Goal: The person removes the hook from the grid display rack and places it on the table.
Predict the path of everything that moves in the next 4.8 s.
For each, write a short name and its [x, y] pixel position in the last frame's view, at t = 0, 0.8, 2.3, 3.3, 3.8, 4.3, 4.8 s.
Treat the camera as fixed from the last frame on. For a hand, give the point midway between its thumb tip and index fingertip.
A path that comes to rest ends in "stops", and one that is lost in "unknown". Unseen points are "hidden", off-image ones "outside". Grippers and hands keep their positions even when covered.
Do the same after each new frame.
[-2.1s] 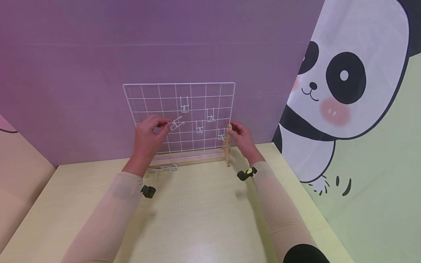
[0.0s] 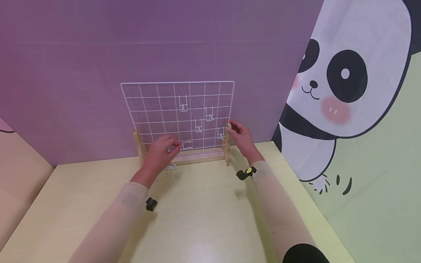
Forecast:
white wire hook: [185, 145] [186, 156] [187, 166] stops
left hand: [176, 146] [178, 156] [179, 166] [180, 171] stops

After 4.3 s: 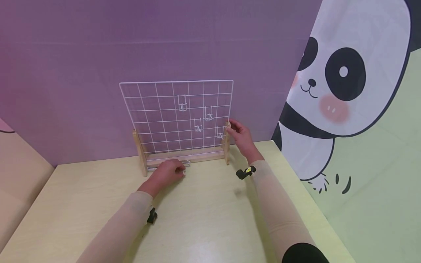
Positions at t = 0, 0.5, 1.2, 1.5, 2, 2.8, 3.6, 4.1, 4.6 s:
left hand: [180, 172] [180, 172] [180, 169] [181, 164] [180, 154] [176, 129] [176, 112] [178, 109] [179, 109]

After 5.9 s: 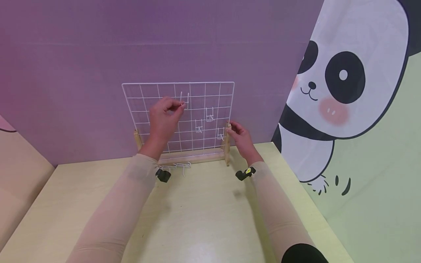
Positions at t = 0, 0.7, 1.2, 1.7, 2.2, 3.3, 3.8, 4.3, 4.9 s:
white wire hook: [185, 102] [184, 109] [185, 115] [187, 120] [188, 124] [194, 141] [196, 146] [200, 151] [203, 156]
left hand: [180, 106] [175, 112] [175, 115] [176, 119] [177, 124] [184, 139] [187, 145] [192, 150] [194, 156]

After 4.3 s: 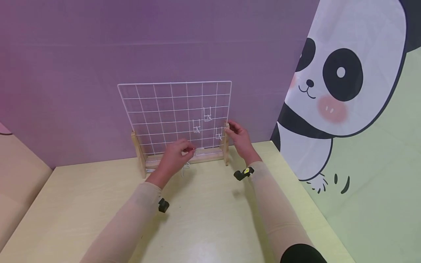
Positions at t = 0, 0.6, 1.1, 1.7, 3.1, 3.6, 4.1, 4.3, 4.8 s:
white wire hook: [199, 151] [202, 157] [202, 161] [202, 164] [201, 163] stops
left hand: [190, 151] [192, 156] [195, 161] [194, 164] [194, 169] stops

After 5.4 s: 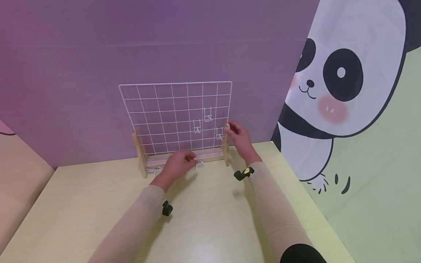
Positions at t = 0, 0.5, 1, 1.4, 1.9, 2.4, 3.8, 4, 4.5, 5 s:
left hand: [192, 159] [192, 144] [194, 133] [196, 132] [196, 132] [196, 132] [194, 129] [193, 128] [192, 125] [190, 126]

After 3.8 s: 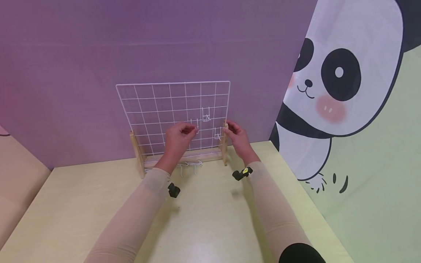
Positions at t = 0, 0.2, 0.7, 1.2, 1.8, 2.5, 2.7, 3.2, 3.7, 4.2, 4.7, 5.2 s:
white wire hook: [195, 126] [195, 125] [195, 124] [196, 126] [198, 134] [206, 142] [208, 144] [213, 150] [214, 156] [214, 160] [215, 163] [215, 163]
left hand: [192, 129] [191, 128] [190, 125] [188, 126] [190, 130] [198, 140] [201, 143] [204, 151] [205, 155] [206, 157] [207, 160] [208, 162]

